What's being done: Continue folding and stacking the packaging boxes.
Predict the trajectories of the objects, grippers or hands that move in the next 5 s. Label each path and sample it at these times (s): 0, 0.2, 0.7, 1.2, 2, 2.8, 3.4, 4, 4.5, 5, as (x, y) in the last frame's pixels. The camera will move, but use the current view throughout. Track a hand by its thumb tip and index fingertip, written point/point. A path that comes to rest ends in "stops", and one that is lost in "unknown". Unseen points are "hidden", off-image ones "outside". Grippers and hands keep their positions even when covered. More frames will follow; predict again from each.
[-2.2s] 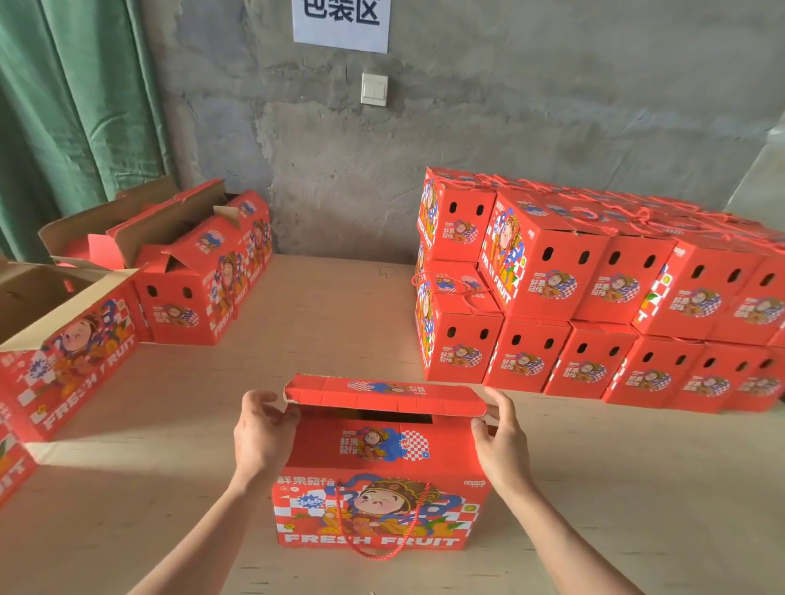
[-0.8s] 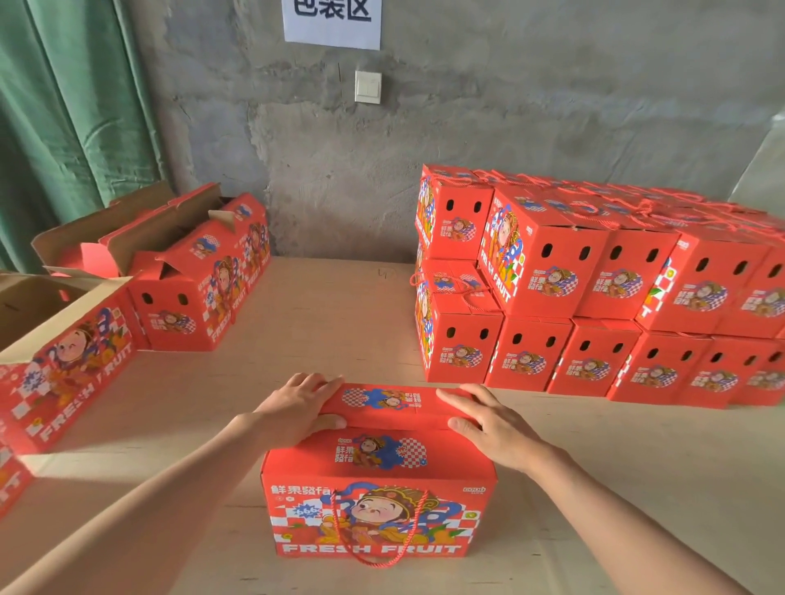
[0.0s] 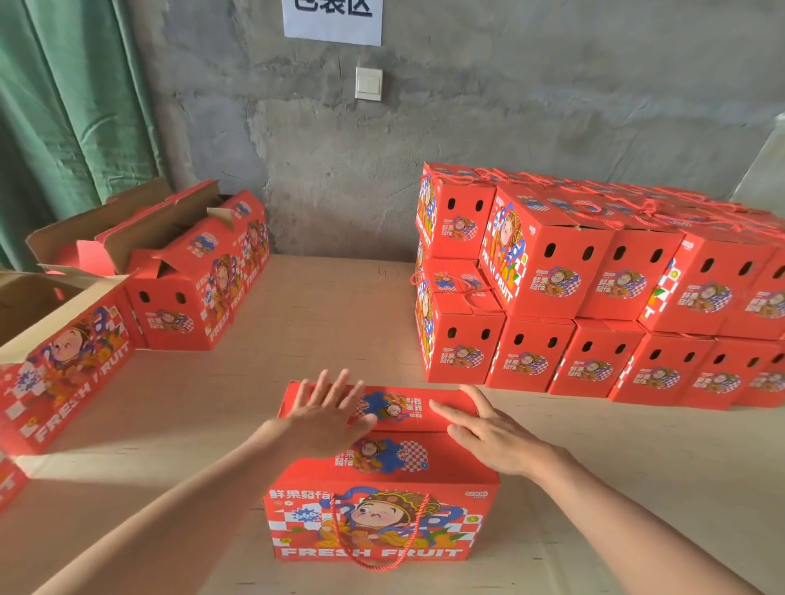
red fruit gift box: (380, 481) (382, 479) (391, 476) (437, 478) (449, 491) (445, 482) (469, 493) (439, 498) (417, 477) (398, 486)
left hand: (372, 416)/(363, 377) (363, 419)/(370, 386) (434, 472)/(412, 420) (386, 417)/(379, 387) (427, 451)/(411, 413) (348, 489)/(371, 515) (395, 353)/(403, 368) (375, 428)/(377, 428) (402, 461)/(377, 393) (423, 480)/(414, 419)
right hand: (447, 422)/(429, 400) (424, 426)/(405, 400) (450, 407)/(433, 387) (450, 475)/(470, 423) (443, 491)/(435, 434) (489, 466)/(467, 493) (461, 365)/(459, 370) (410, 319)/(411, 326) (409, 321)/(410, 320) (424, 327)/(416, 326)

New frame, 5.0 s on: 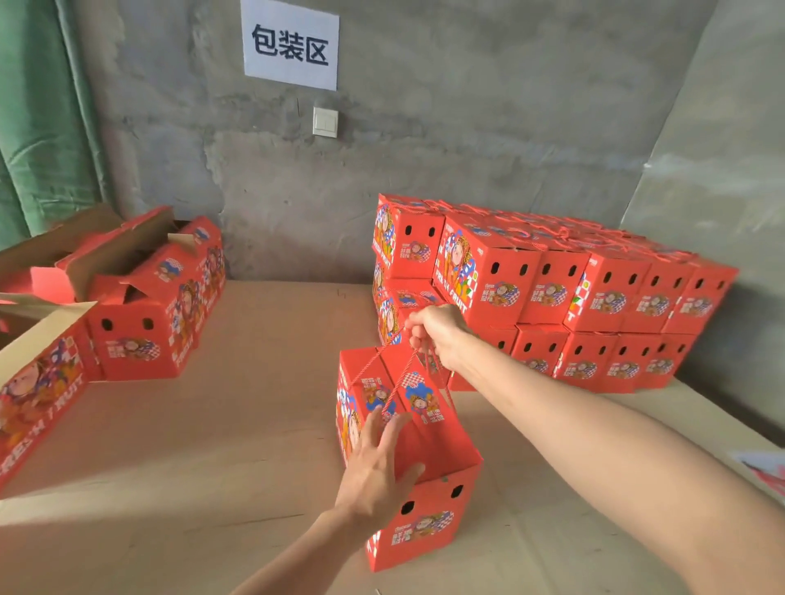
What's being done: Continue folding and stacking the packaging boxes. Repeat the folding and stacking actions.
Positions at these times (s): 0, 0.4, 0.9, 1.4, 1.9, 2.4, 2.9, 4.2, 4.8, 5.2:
red fruit gift box: (407, 454) (431, 371) (440, 272) (434, 273) (433, 276) (433, 268) stops
red fruit gift box: outside outside outside outside outside outside outside outside (66, 546) (269, 497)
left hand: (419, 456)/(406, 408) (446, 407)/(432, 339) (442, 305)/(431, 253) (419, 289)/(423, 268) (412, 290)/(419, 274) (356, 352)/(362, 349) outside outside outside (176, 486)/(164, 423)
right hand: (413, 328)/(407, 327) (435, 224)/(433, 227) (458, 177)/(458, 183) (435, 258)/(431, 237) (431, 257)/(429, 226) (368, 299)/(356, 292) (134, 478)/(124, 475) outside (145, 427)/(126, 430) (340, 393)/(346, 390)

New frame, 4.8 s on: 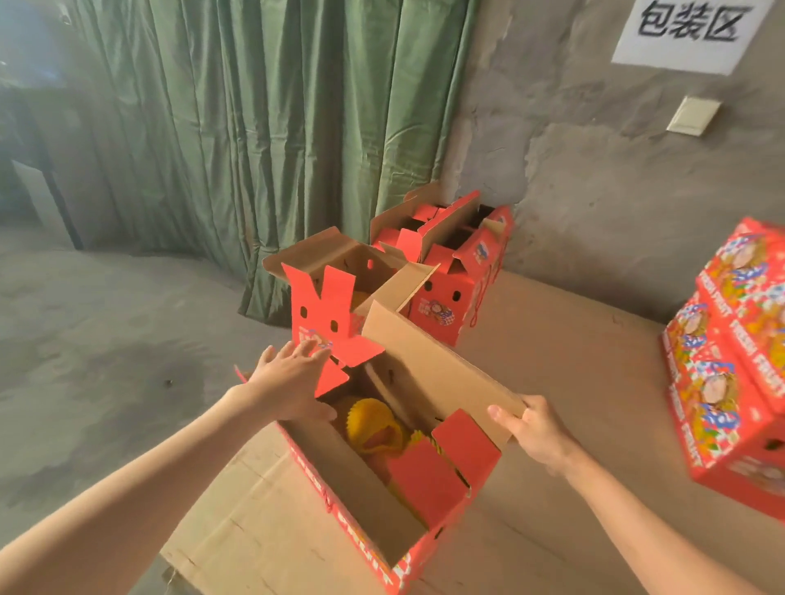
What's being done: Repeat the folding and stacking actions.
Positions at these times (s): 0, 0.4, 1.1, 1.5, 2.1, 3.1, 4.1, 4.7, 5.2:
red fruit gift box: (386, 454) (567, 530) outside outside outside outside outside outside outside
left hand: (340, 407)/(331, 339) (507, 480)/(487, 406) (663, 496)/(664, 469) (644, 515)/(653, 487) (646, 510)/(666, 521) (678, 524)/(668, 529) outside/(710, 482) outside/(738, 502) outside/(736, 502)
right hand: (487, 408)/(478, 405) (689, 479)/(694, 477) outside outside outside outside outside outside outside

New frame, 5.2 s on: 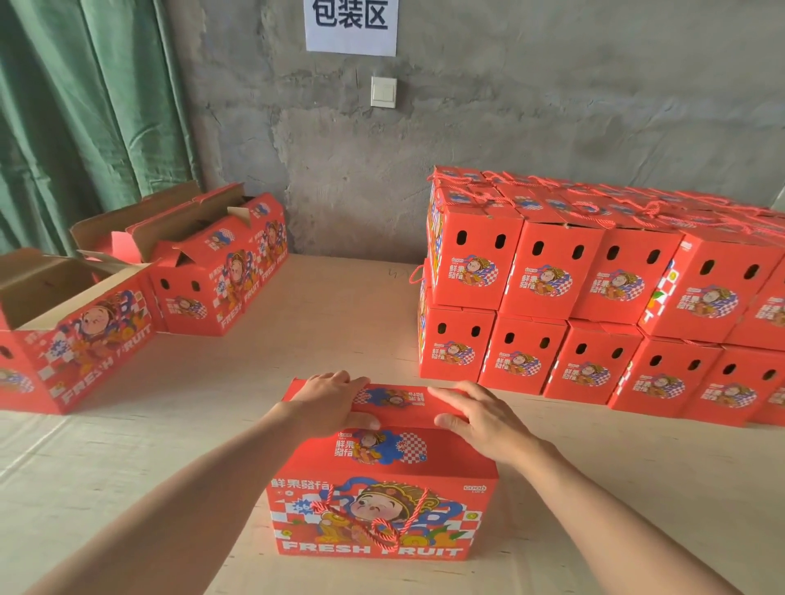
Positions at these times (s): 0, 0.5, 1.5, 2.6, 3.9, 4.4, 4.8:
red fruit gift box: (383, 475) (380, 474) (373, 478) (371, 469) (393, 471) (400, 374) (373, 392)
left hand: (382, 422)/(369, 375) (380, 422)/(368, 377) (351, 399)/(360, 366) (317, 442)/(325, 450) (350, 402)/(349, 418) (358, 310)/(355, 296) (307, 338)/(285, 294)
right hand: (435, 414)/(429, 384) (430, 419)/(418, 386) (436, 410)/(415, 389) (429, 392)/(449, 404) (379, 327)/(374, 332) (354, 118)/(350, 107) (329, 210)/(321, 214)

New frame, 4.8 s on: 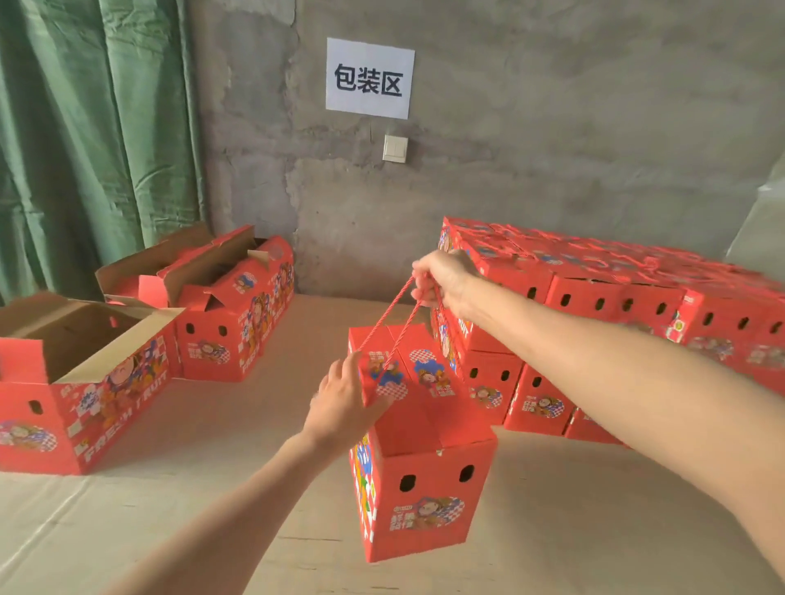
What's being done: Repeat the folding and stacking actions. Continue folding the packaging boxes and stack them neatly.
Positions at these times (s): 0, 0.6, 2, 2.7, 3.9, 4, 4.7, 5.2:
red fruit gift box: (417, 439) (389, 429) (416, 333) (416, 307) stops
red fruit gift box: (223, 323) (223, 323) (223, 323) (223, 323) (231, 328) (233, 330) (271, 381) (326, 471)
red fruit gift box: (76, 383) (76, 383) (76, 383) (76, 383) (55, 364) (56, 364) (57, 413) (115, 483)
left hand: (391, 390)/(361, 347) (350, 433)/(352, 393) (381, 338)/(399, 307) (330, 319)/(338, 312) (166, 361)/(160, 324) (163, 359)/(158, 323) (195, 382)/(184, 355) (271, 401)/(269, 363)
right hand: (415, 271)/(415, 276) (390, 359)/(400, 361) (408, 348)/(402, 313) (356, 312)/(351, 301) (210, 313)/(214, 316) (215, 315)/(221, 319) (262, 374)/(261, 378) (340, 488)/(335, 497)

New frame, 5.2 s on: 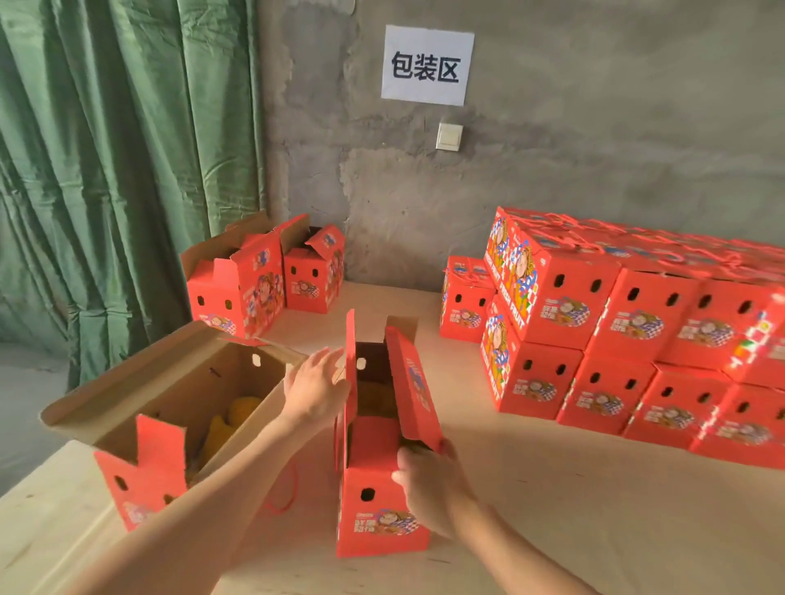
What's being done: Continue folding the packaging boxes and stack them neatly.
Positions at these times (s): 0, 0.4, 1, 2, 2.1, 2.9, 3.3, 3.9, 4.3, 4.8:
red fruit gift box: (386, 448) (445, 522) (455, 511) (470, 488) stops
left hand: (343, 378)/(340, 343) (354, 404)/(352, 372) (355, 425)/(349, 409) (388, 437)/(399, 423) (388, 438)/(399, 424) (380, 431)/(399, 433) (384, 423)/(399, 419) (385, 425)/(379, 412) (382, 425)/(384, 424) (378, 429)/(368, 403)
right hand: (406, 464)/(401, 471) (543, 513)/(534, 520) (536, 470)/(543, 411) (541, 452)/(540, 453) (556, 463)/(545, 461) (578, 512)/(566, 493) (569, 468)/(552, 456) (563, 456)/(558, 464) (555, 460)/(560, 448) (545, 467)/(549, 416)

